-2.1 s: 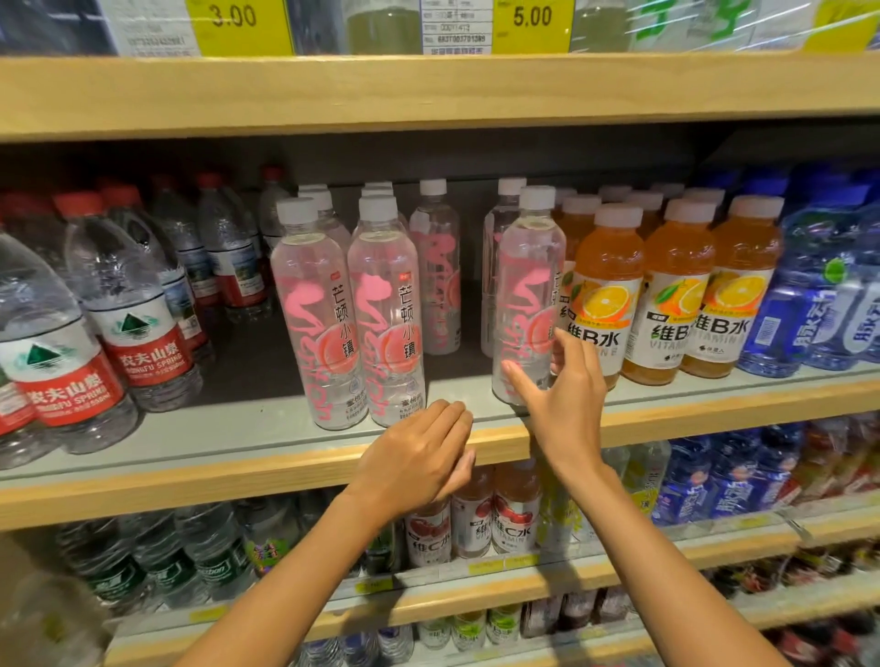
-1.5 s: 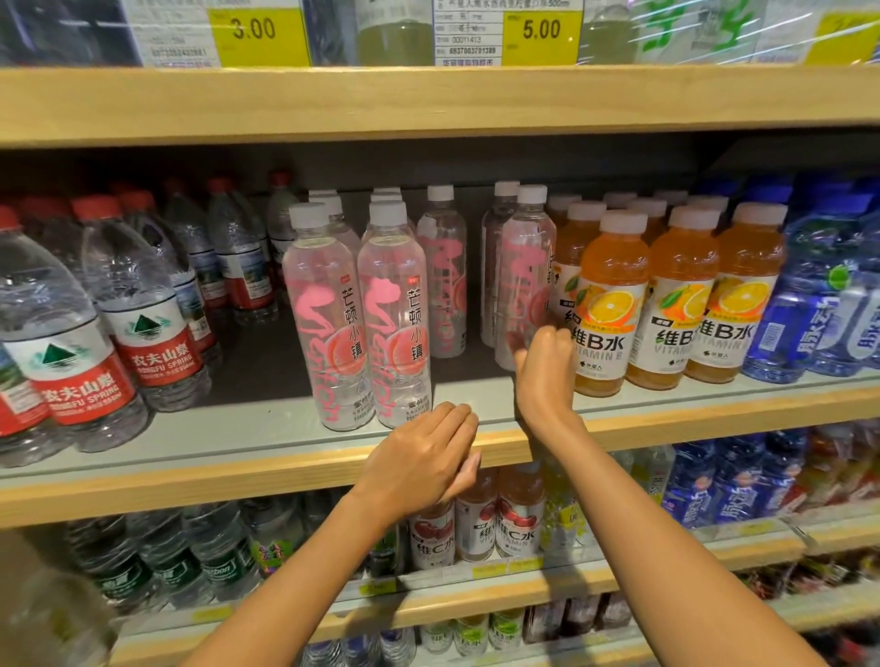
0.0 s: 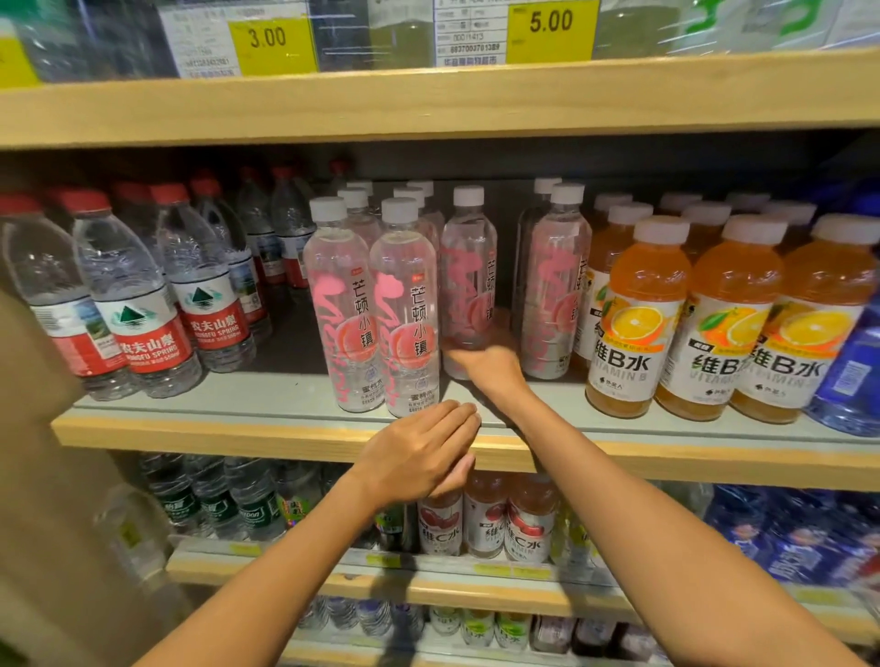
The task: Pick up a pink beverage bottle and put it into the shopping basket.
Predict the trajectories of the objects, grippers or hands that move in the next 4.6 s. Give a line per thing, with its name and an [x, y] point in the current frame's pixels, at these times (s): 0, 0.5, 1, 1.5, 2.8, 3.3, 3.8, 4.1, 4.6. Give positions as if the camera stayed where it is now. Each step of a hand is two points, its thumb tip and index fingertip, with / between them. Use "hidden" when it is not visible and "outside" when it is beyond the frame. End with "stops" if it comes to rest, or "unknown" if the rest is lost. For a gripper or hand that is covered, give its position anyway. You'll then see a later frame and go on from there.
pink peach water bottle: [469, 282] [501, 277] [470, 380] [474, 399] [492, 398] [517, 400] [566, 327] [563, 321] [566, 312]
left hand: [473, 447]/[473, 411] [478, 419]/[472, 411] [478, 265]/[485, 292] [469, 264]/[501, 273] [515, 277]/[515, 274] [523, 285]/[553, 298] [501, 431]/[494, 413] [501, 441]/[488, 422] [498, 441]/[488, 422]
right hand: [439, 346]/[454, 348] [463, 336]/[486, 353] [437, 467]/[453, 416] [518, 429]/[412, 462] [523, 457]/[458, 431] [470, 457]/[488, 423] [515, 366]/[562, 335] [522, 398]/[590, 363] [536, 384]/[590, 357]

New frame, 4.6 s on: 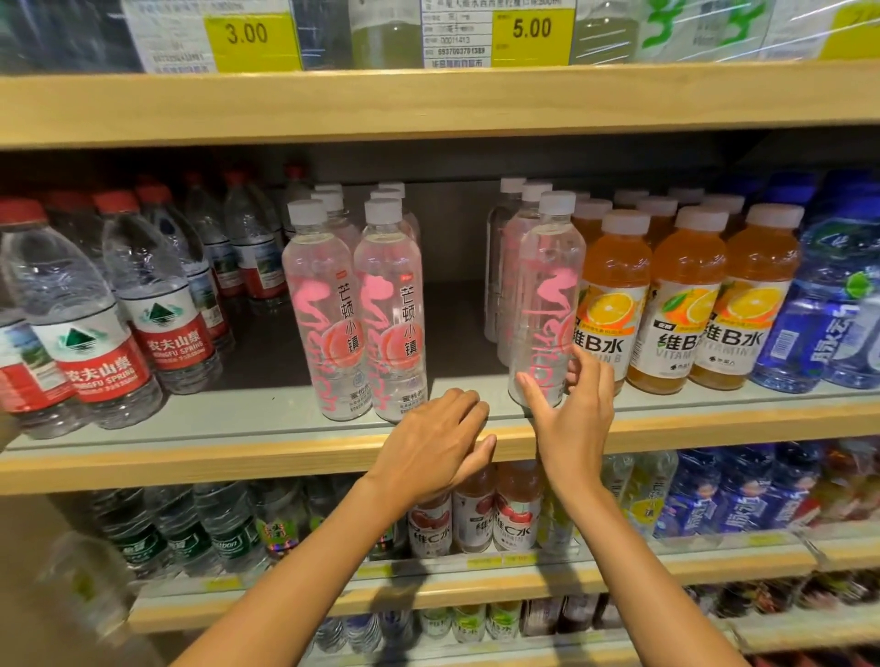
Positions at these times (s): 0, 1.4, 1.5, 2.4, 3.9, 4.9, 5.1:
pink peach water bottle: [392, 312] [376, 348] [358, 364] [239, 495] [307, 487] [427, 341] [436, 323]
left hand: [493, 432]/[478, 415] [296, 434]/[295, 426] [286, 408]/[289, 407] [323, 305]/[357, 311] [380, 300]/[401, 310] [396, 424]/[398, 410] [408, 442]/[409, 426]
right hand: [521, 374]/[569, 344] [367, 390]/[393, 361] [356, 409]/[376, 379] [383, 463]/[296, 478] [396, 486]/[360, 460] [423, 368]/[462, 350] [417, 359]/[479, 326]

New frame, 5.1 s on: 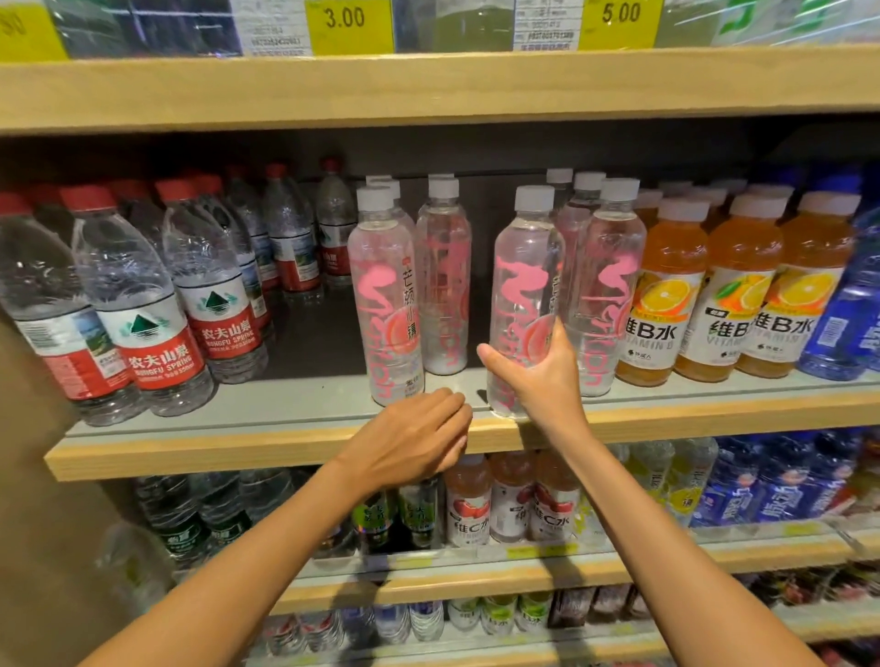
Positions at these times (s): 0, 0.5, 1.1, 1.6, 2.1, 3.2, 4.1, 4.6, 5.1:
pink peach water bottle: [525, 303] [515, 278] [507, 256] [532, 248] [532, 248] [532, 248] hidden hidden hidden
pink peach water bottle: [443, 278] [443, 278] [443, 278] [447, 268] [497, 272] [504, 362] outside outside outside
left hand: [466, 428]/[463, 413] [466, 430]/[462, 408] [464, 430]/[461, 409] [463, 427]/[457, 406] [434, 348]/[437, 338] [499, 255]/[523, 241] outside outside outside
right hand: [475, 345]/[528, 315] [494, 345]/[539, 317] [488, 326]/[513, 323] [423, 335]/[449, 351] [451, 323]/[486, 304] [464, 448]/[433, 418] outside outside outside

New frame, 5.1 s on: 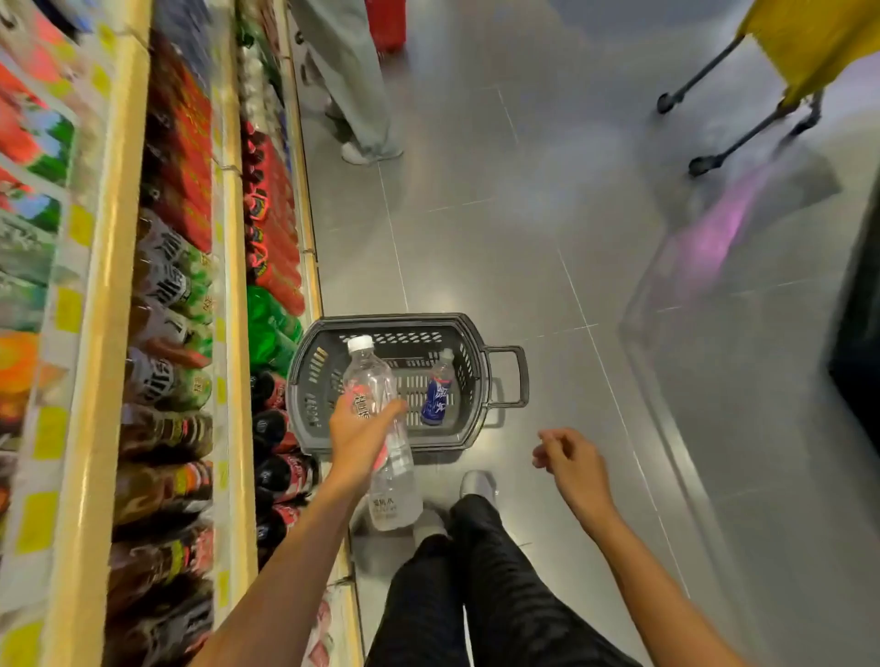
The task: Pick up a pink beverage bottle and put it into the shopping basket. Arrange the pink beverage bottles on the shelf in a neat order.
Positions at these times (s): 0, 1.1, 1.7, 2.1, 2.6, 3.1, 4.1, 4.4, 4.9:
pink peach water bottle: [380, 433] [413, 397] [412, 390] [407, 397] [407, 397] [407, 397] hidden hidden hidden
left hand: [407, 400]/[368, 386] [426, 388]/[415, 385] [404, 358]/[408, 361] [349, 422]/[368, 428] [367, 635]/[389, 622] outside unknown
right hand: [544, 437]/[536, 444] [470, 371]/[482, 365] [477, 367]/[489, 365] [471, 396]/[465, 408] [472, 459]/[471, 473] outside outside unknown

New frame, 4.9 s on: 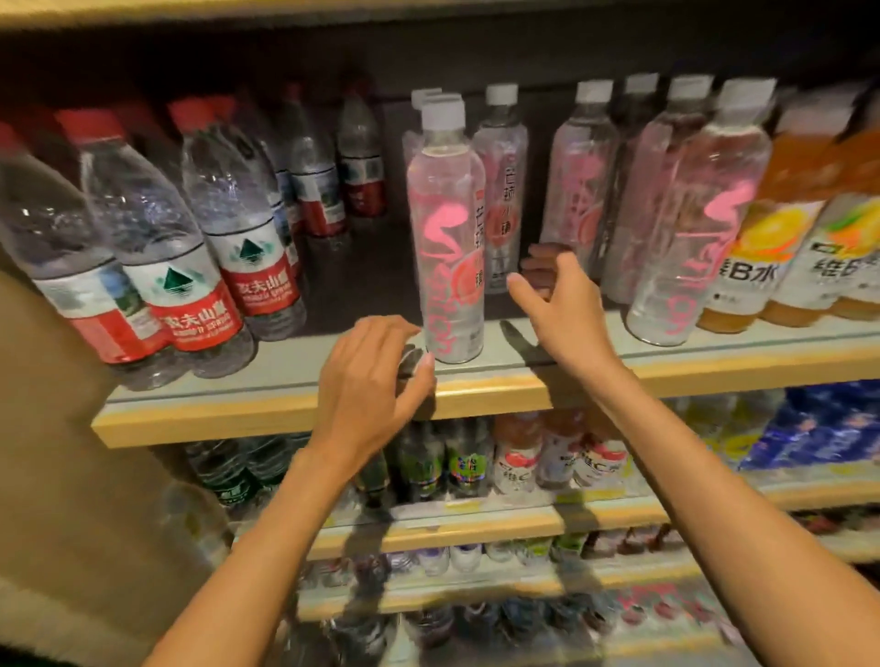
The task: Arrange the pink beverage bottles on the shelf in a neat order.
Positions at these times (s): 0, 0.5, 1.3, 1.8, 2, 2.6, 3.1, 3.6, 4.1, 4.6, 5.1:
pink peach water bottle: [500, 186] [500, 184] [542, 214] [544, 287] [520, 311] [541, 312] [526, 282] [510, 284] [527, 305] [528, 263] [530, 291]
left hand: [425, 349]/[410, 336] [444, 378]/[412, 362] [444, 377]/[414, 367] [482, 199]/[483, 216] [548, 183]/[526, 193] [577, 150]/[577, 161] [554, 175]/[530, 158] [524, 157]/[509, 173] [554, 129]/[592, 157] [571, 105]/[548, 124] [571, 144]/[565, 145]
right hand: [509, 276]/[522, 288] [470, 252]/[519, 223] [501, 280]/[539, 281] [507, 378]/[524, 325] [483, 416]/[512, 348] [527, 434]/[454, 401] [498, 416]/[483, 365] [497, 392]/[504, 330] [503, 446]/[454, 397] [463, 380]/[500, 318] [518, 385]/[494, 321]

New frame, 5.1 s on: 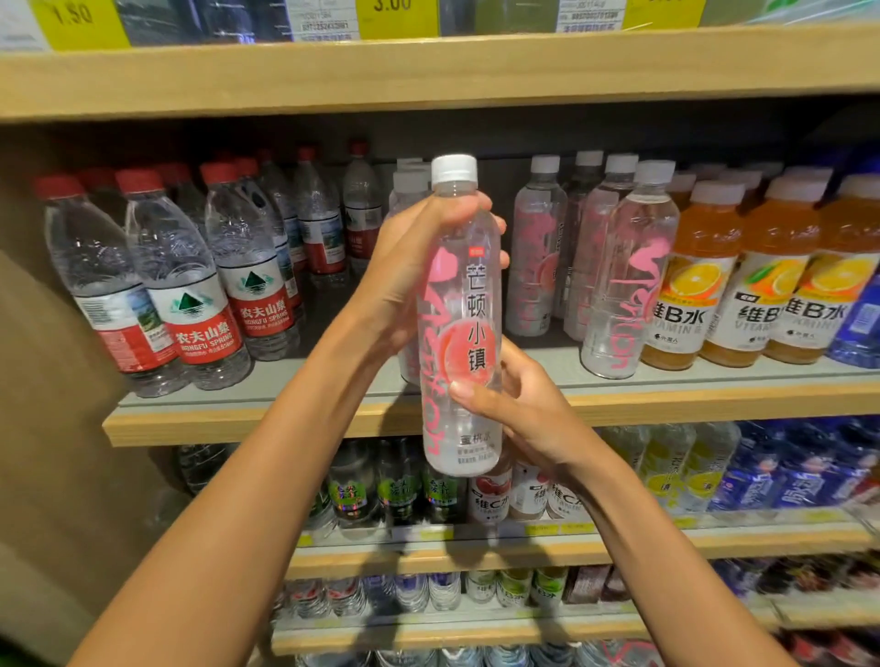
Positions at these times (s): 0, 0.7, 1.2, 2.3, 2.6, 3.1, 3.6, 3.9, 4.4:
pink peach water bottle: [459, 316] [556, 283] [552, 284] [540, 255] stops
pink peach water bottle: [404, 206] [404, 206] [404, 206] [404, 206] [404, 206] [398, 271] [404, 285] [393, 293] [392, 320]
left hand: [485, 208]/[490, 208] [457, 387]/[459, 369] [440, 416]/[459, 392] [445, 427]/[459, 398] [439, 421]/[456, 391] [378, 410]/[367, 383] [379, 405]/[368, 392] [350, 247]/[384, 251] [428, 225]/[422, 228]
right hand: [448, 392]/[442, 344] [506, 316]/[552, 278] [510, 348]/[567, 309] [538, 329]/[547, 316] [537, 325]/[549, 315] [393, 333]/[433, 313] [396, 344]/[438, 316] [392, 368]/[428, 326] [383, 396]/[416, 347]

